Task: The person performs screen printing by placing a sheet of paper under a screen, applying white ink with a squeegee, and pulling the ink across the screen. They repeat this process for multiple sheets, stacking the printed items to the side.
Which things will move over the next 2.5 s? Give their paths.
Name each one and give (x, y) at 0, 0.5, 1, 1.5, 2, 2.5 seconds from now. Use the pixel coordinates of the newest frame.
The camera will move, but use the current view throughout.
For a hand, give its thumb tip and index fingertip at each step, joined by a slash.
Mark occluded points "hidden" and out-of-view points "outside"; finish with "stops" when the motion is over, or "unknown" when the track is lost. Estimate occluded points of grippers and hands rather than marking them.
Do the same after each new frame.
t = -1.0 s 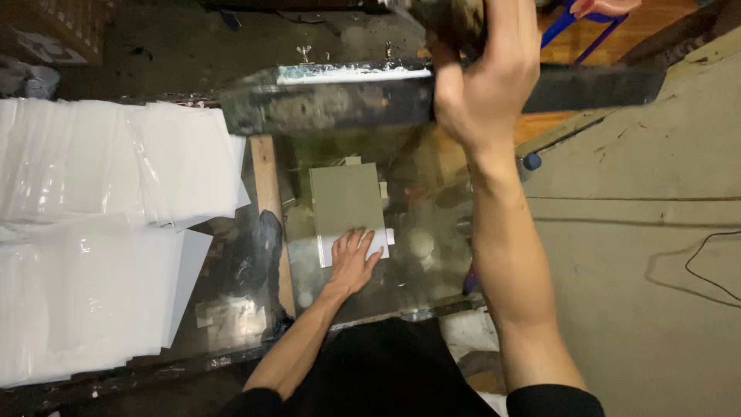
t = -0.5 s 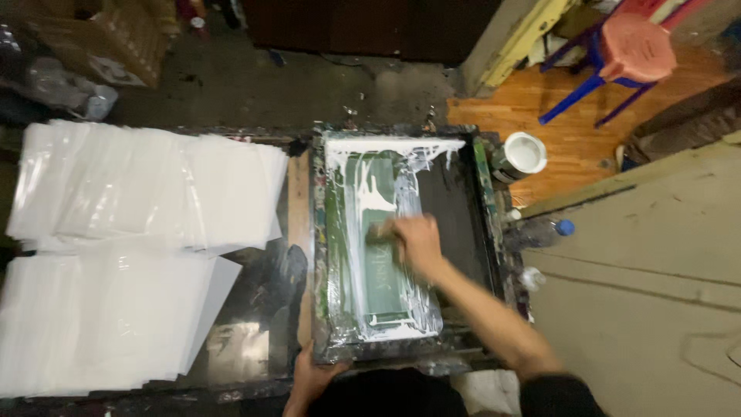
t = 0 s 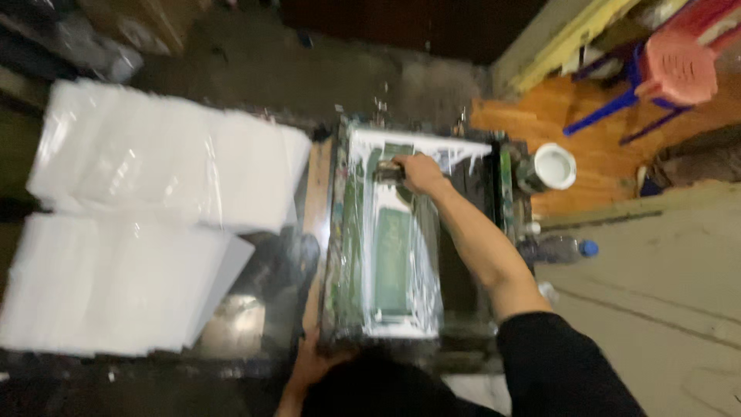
screen printing frame: (417, 237) (417, 233) (415, 235) (462, 231) (478, 190) (496, 142)
small ink-stained squeegee: (394, 173) (389, 299) (394, 190) (444, 299) (489, 204) (550, 75)
translucent plastic sheet: hidden hidden hidden hidden (356, 268) (182, 165)
left hand: (351, 357)/(332, 323) (349, 354)/(320, 344) (353, 350)/(323, 346) (362, 321)/(333, 274) (322, 283)/(317, 284) (168, 196)/(147, 203)
right hand: (409, 181)/(396, 170) (399, 305)/(395, 294) (406, 202)/(401, 187) (457, 333)/(465, 288) unknown

